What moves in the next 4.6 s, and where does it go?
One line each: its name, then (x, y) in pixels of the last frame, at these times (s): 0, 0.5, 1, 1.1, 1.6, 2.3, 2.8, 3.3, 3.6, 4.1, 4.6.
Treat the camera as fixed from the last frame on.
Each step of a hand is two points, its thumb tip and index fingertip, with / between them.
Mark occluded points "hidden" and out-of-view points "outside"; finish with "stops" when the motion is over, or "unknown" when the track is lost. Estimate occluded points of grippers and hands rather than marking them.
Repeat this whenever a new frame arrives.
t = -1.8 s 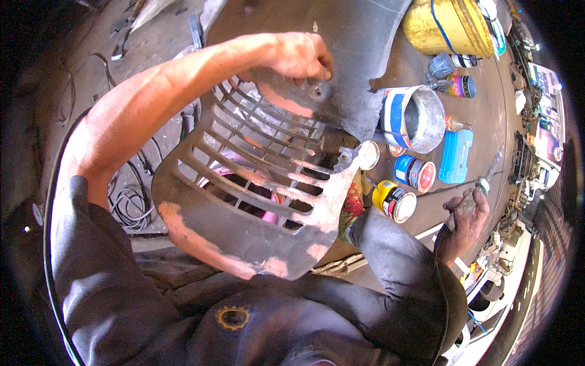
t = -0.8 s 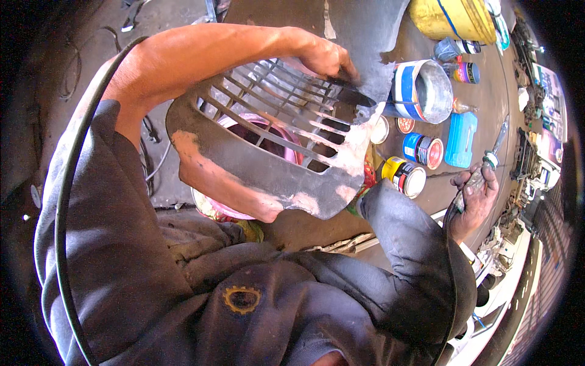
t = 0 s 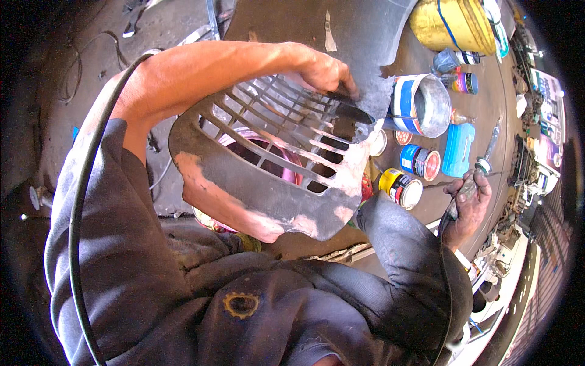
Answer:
corded soldering iron: (483, 166) (490, 155) hidden hidden hidden hidden hidden hidden hidden (547, 208) hidden
left hand: (332, 90)/(353, 99) (352, 14)/(381, 5) unknown
right hand: (461, 194)/(477, 174) (474, 184)/(488, 167) (532, 250)/(542, 243) (517, 246)/(527, 240) (511, 210)/(521, 200) (493, 123)/(503, 108) (477, 84)/(485, 69) (506, 126)/(512, 111) (521, 178)/(527, 165) (539, 210)/(544, 199) (525, 199)/(531, 186)

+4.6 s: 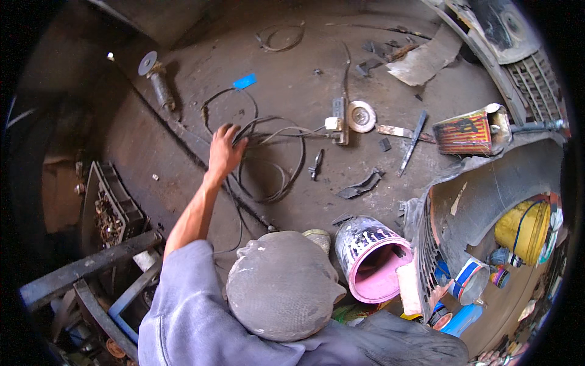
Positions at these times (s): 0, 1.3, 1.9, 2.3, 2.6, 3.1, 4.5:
corded soldering iron: hidden (498, 353) hidden hidden (509, 311) (472, 284) (463, 269)
small black plastic scrap: hidden hidden (327, 191) (373, 183) (454, 166) (451, 230) (446, 239)
left hand: (246, 142)/(238, 126) (307, 200)/(308, 190) (321, 198)/(319, 192) (309, 121)/(315, 111) (431, 151)/(430, 137) (447, 233)/(443, 226) (439, 236)/(434, 233)

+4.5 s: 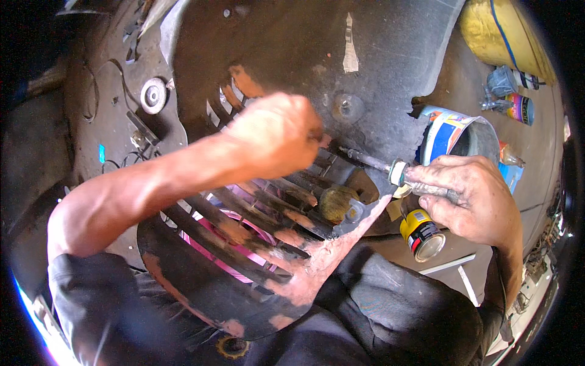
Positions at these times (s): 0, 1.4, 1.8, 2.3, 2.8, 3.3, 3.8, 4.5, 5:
small black plastic scrap: (320, 138) (336, 150) (336, 150) (331, 150) (333, 149) (331, 152) (331, 152) (331, 152) (328, 146)
left hand: (297, 146)/(296, 140) outside/(223, 360) (296, 159)/(290, 149) (324, 160)/(317, 146) (325, 156)/(317, 147) (294, 240)/(290, 226) (320, 222)/(317, 207) (327, 209)/(327, 180) (315, 155)/(310, 144)
right hand: (426, 207)/(412, 177) (436, 191)/(421, 167) (432, 191)/(421, 159) (427, 196)/(417, 167) (430, 198)/(420, 166) (429, 201)/(420, 169) (426, 201)/(415, 168) (429, 197)/(415, 168) (430, 198)/(418, 168)

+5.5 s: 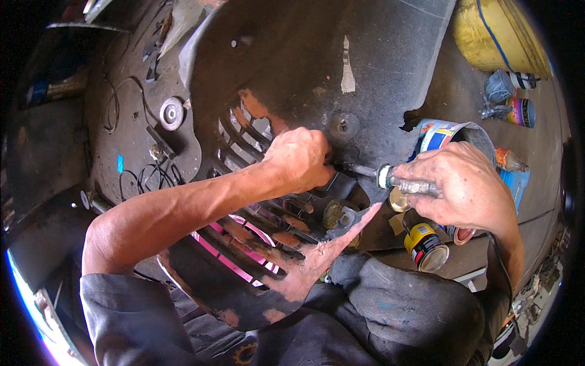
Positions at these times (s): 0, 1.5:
left hand: (322, 169)/(320, 160) (303, 211)/(300, 202)

